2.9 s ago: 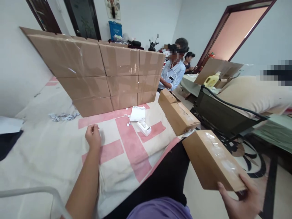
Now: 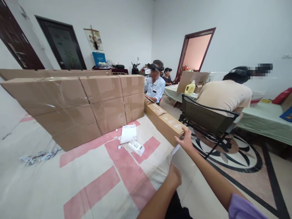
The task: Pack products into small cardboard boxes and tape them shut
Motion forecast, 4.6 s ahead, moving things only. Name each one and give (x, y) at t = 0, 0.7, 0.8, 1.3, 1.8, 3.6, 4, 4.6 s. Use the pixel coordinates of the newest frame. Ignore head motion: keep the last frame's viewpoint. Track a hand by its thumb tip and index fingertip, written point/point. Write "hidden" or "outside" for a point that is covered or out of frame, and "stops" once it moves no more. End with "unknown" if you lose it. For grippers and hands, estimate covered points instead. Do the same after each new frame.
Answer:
small cardboard box: (171, 128) (167, 122) (167, 121) (167, 124) stops
small cardboard box: hidden hidden hidden hidden (49, 114) outside (41, 139) (112, 153)
purple tissue pack: hidden hidden hidden (26, 136) hidden outside outside (97, 150)
left hand: (180, 183)/(179, 176) (191, 180)/(190, 178) (188, 185)/(187, 181) (48, 149)/(54, 150) (34, 150)/(38, 148) outside outside (94, 166)/(102, 138)
right hand: (175, 136)/(182, 128) (168, 129)/(175, 121) (170, 127)/(177, 120) (70, 143)/(71, 142) unknown

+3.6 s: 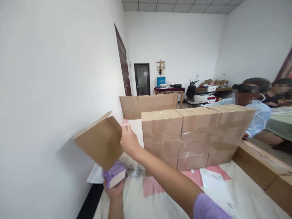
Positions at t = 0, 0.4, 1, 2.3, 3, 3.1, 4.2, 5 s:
small cardboard box: (101, 140) (184, 217) outside outside outside outside outside outside
purple tissue pack: (115, 174) (115, 194) outside outside outside stops
left hand: (106, 173)/(111, 167) (107, 192)/(113, 186) outside/(218, 217) outside outside outside outside (101, 193)/(88, 196)
right hand: (125, 135)/(122, 131) outside/(194, 217) outside outside outside outside/(239, 217) outside outside

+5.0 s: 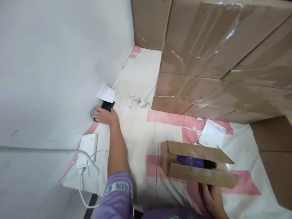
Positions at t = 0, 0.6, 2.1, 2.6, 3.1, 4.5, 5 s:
small cardboard box: (196, 164) (196, 161) (175, 141) (172, 141) stops
left hand: (111, 109)/(101, 108) (112, 110)/(115, 109) (195, 167)/(209, 158) (224, 183)/(220, 157) (225, 185)/(219, 157) stops
right hand: (202, 178)/(201, 175) (201, 176)/(201, 173) (233, 172)/(228, 176) (232, 173)/(231, 180) (246, 193)/(241, 202) (242, 190)/(250, 205) (238, 189)/(248, 206)

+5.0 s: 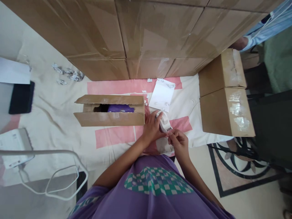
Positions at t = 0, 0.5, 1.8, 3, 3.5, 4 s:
left hand: (169, 132)/(163, 113) (168, 131)/(163, 113) (168, 131)/(163, 112) (70, 133)/(76, 138) (97, 114)/(92, 92) (96, 105)/(92, 90)
right hand: (169, 133)/(174, 142) (169, 133)/(173, 141) (172, 138)/(175, 146) (124, 122)/(125, 103) (121, 122)/(123, 100) (121, 120)/(124, 99)

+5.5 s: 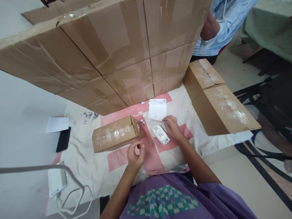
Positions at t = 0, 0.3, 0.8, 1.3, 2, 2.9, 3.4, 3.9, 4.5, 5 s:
left hand: (143, 145)/(142, 144) (122, 141)/(120, 140) (109, 132)/(105, 129) (142, 141)/(144, 141) (155, 123)/(158, 122) (156, 130)/(158, 123) (156, 130)/(158, 123) (156, 133)/(159, 127) (114, 122)/(116, 119) (113, 120)/(114, 118)
right hand: (164, 122)/(161, 123) (163, 124)/(162, 125) (162, 126)/(161, 125) (162, 125)/(160, 128) (161, 125)/(158, 127) (164, 122)/(162, 120) (165, 122)/(164, 121) (167, 123)/(169, 113) (134, 127)/(138, 123) (131, 130)/(136, 131)

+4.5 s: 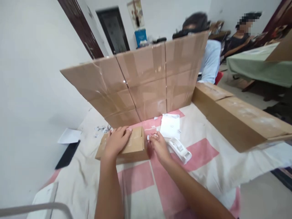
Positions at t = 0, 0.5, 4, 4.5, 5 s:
small cardboard box: (249, 123) (249, 123) (214, 103) hidden hidden
small cardboard box: (125, 145) (125, 145) (265, 136) (233, 125) (199, 114)
right hand: (149, 137)/(152, 134) (145, 141)/(150, 144) (278, 159)/outside unknown

